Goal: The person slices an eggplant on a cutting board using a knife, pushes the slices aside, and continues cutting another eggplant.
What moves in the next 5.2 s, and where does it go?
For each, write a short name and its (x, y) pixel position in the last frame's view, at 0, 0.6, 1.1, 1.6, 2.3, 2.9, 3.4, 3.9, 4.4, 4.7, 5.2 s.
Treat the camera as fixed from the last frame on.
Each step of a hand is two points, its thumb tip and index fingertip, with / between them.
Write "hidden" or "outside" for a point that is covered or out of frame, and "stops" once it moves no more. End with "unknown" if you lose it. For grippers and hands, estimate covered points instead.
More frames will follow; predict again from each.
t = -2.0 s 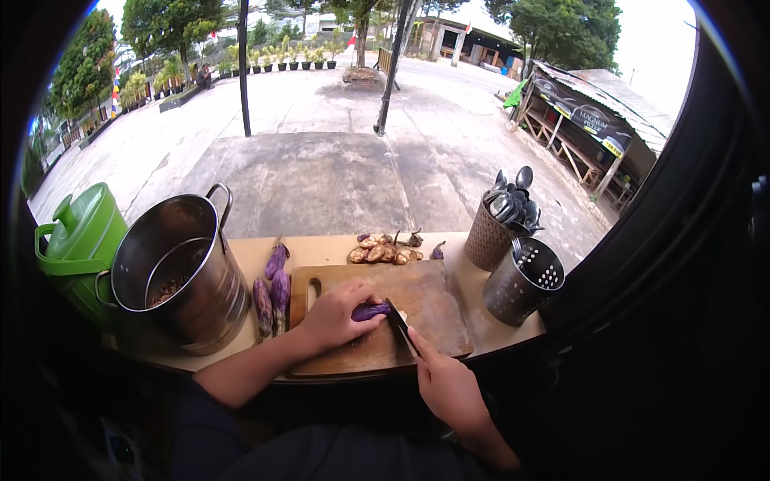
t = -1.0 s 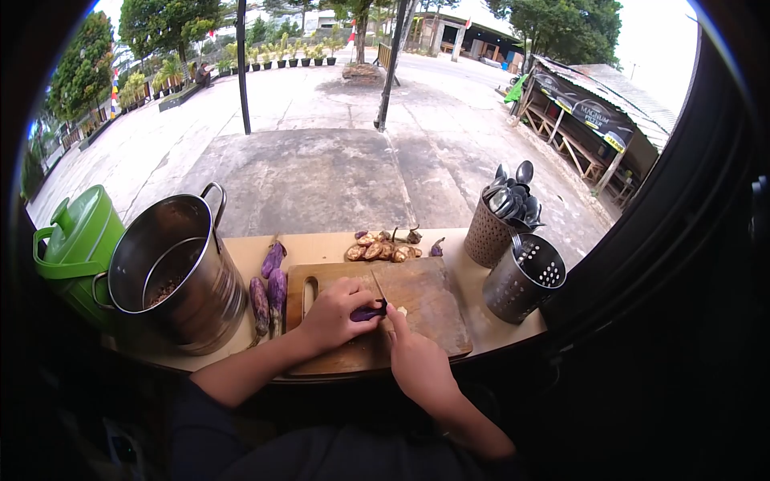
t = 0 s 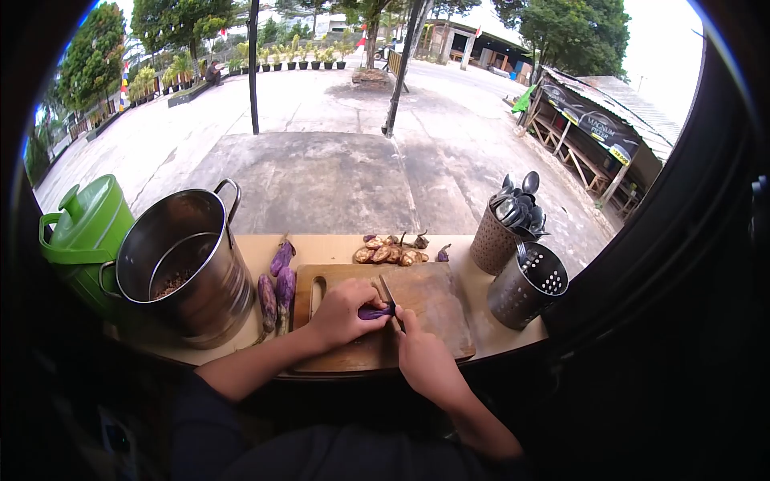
black-handled kitchen knife: (393, 304) (412, 322) (409, 332) (407, 328) (402, 333) (387, 296) (389, 300) (392, 313) (392, 323) stops
left hand: (385, 318)/(375, 306) (384, 310)/(375, 300) (376, 304)/(391, 296) (374, 297)/(373, 283) (381, 314)/(361, 305) (382, 315)/(366, 306) (382, 313)/(366, 307) (382, 313)/(367, 306) (383, 312)/(365, 307) (382, 312)/(364, 306) (379, 311)/(371, 300)
right hand: (402, 336)/(404, 313) (420, 357)/(421, 325) (413, 362)/(425, 326) (414, 362)/(423, 330) (410, 368)/(412, 344) (397, 325)/(396, 307) (400, 330)/(399, 313) (402, 343)/(401, 328) (401, 354)/(401, 336) (399, 351)/(400, 334) (405, 356)/(405, 337)

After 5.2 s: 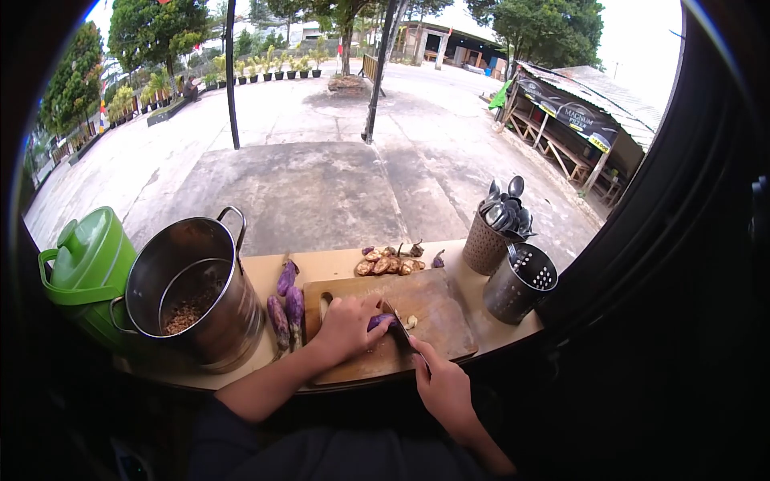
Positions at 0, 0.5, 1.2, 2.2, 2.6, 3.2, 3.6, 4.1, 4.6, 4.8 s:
black-handled kitchen knife: (404, 333) (422, 338) (408, 340) (397, 318) (396, 325) (404, 337) (413, 339) (407, 342) (403, 337) (396, 320)
left hand: (387, 320)/(378, 310) (389, 321)/(385, 302) (385, 318)/(370, 320) (388, 319)/(372, 321) (387, 319)/(371, 321) (387, 318)/(379, 309) (386, 325)/(402, 314) (381, 316)/(365, 311) (383, 316)/(367, 321) (384, 317)/(367, 321)
right hand: (416, 359)/(414, 342) (427, 365)/(426, 343) (418, 369)/(416, 347) (408, 345)/(406, 328) (408, 351)/(406, 336) (418, 363)/(416, 347) (422, 361)/(420, 343) (418, 369)/(417, 347) (413, 366)/(411, 344) (406, 350)/(404, 331)

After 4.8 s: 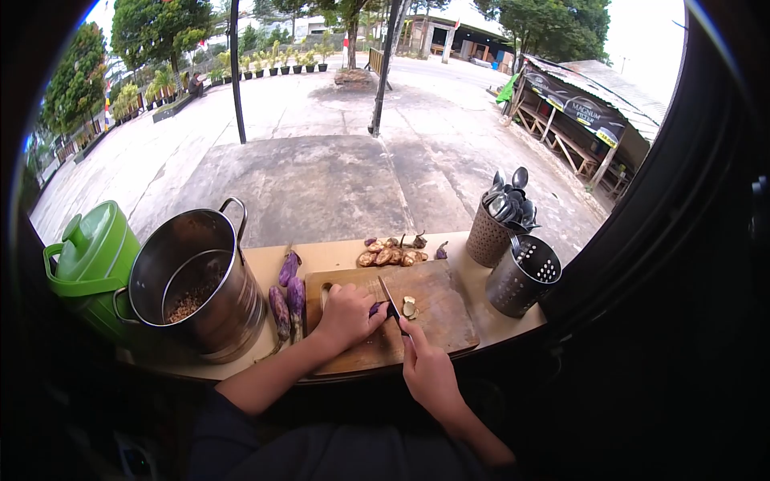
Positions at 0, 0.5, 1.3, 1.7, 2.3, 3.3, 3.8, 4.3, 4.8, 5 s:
black-handled kitchen knife: (396, 311) (400, 320) (396, 323) (397, 324) (412, 333) (416, 335) (407, 348) (403, 344) (400, 334) (398, 332)
left hand: (384, 308)/(368, 312) (386, 309)/(370, 312) (387, 310)/(369, 311) (386, 310)/(372, 305) (388, 315)/(400, 304) (385, 308)/(383, 287) (386, 324)/(374, 301) (385, 320)/(368, 302) stops
right hand: (405, 341)/(404, 322) (409, 347)/(407, 330) (407, 347)/(406, 332) (408, 349)/(407, 334) (419, 352)/(420, 333) (418, 357)/(422, 338) (411, 373)/(414, 350) (408, 373)/(410, 350) (408, 368)/(409, 342) (409, 367)/(409, 342)

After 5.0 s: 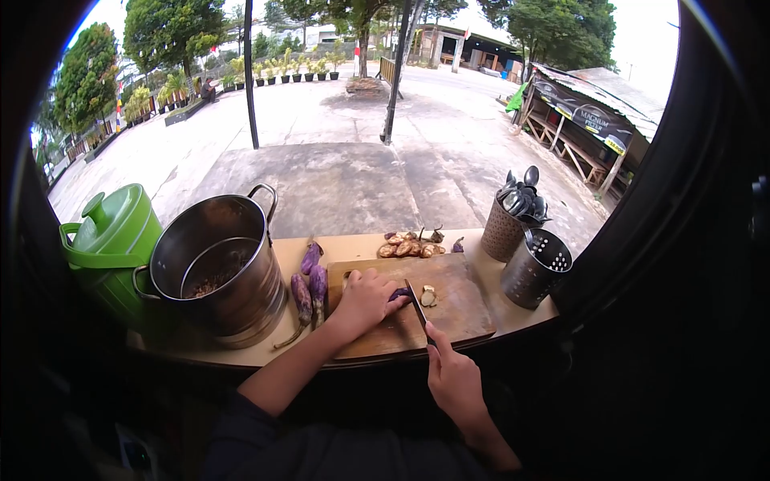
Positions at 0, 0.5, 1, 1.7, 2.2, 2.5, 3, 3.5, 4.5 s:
black-handled kitchen knife: (420, 315) (408, 286) (416, 305) (411, 302) (409, 304) (414, 317) (418, 319) (444, 319) (422, 312)
right hand: (430, 349)/(430, 325) (416, 315)/(417, 294) (424, 337)/(424, 318) (419, 329)/(419, 312) (421, 324)/(418, 313) (425, 336)/(423, 323) (432, 338)/(430, 324) (446, 345)/(449, 322) (430, 344)/(430, 324)

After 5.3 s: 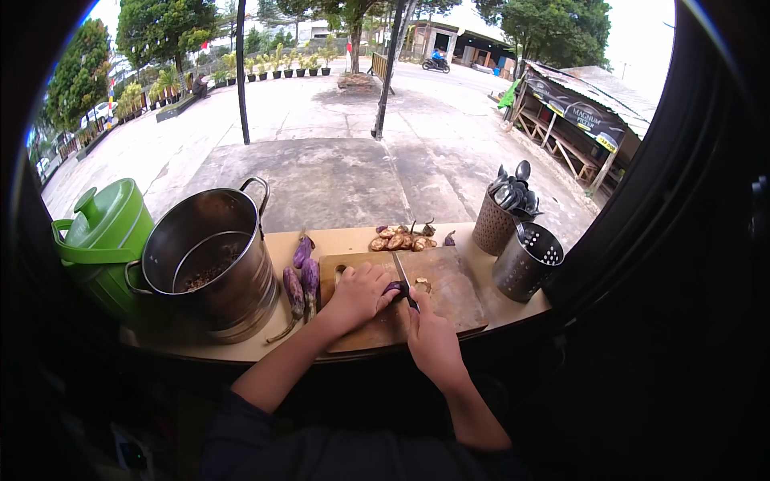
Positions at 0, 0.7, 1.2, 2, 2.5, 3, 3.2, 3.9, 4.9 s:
black-handled kitchen knife: (407, 286) (404, 289) (404, 296) (410, 312) (430, 308) (417, 321) (416, 321) (415, 323) (398, 272)
right hand: (411, 311)/(413, 292) (410, 311)/(412, 298) (413, 320)/(413, 305) (421, 339)/(421, 323) (439, 325)/(439, 307) (426, 349)/(427, 324) (424, 352)/(425, 326) (420, 354)/(422, 327) (403, 299)/(404, 276)

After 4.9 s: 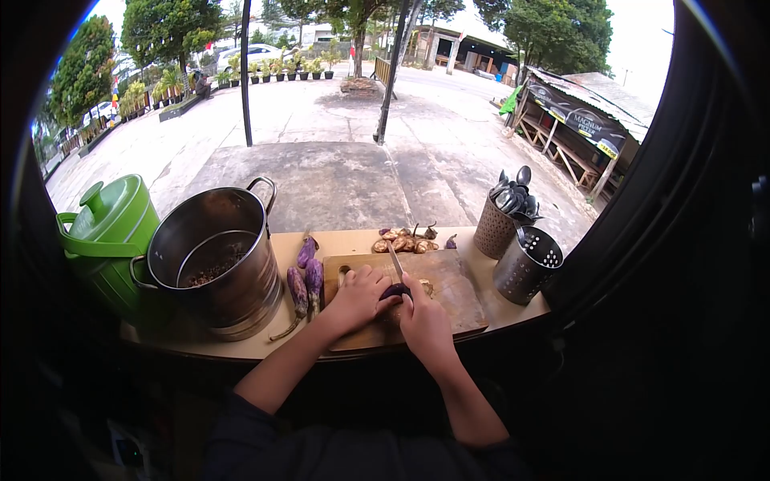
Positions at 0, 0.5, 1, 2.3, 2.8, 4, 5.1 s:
black-handled kitchen knife: (401, 273) (414, 312) (403, 293) (424, 314) (418, 319) (401, 274) (409, 309)
right hand: (405, 299)/(407, 277) (420, 346)/(422, 323) (410, 311)/(410, 296) (431, 339)/(433, 320) (424, 348)/(426, 321) (406, 303)/(408, 281) (415, 336)/(417, 316)

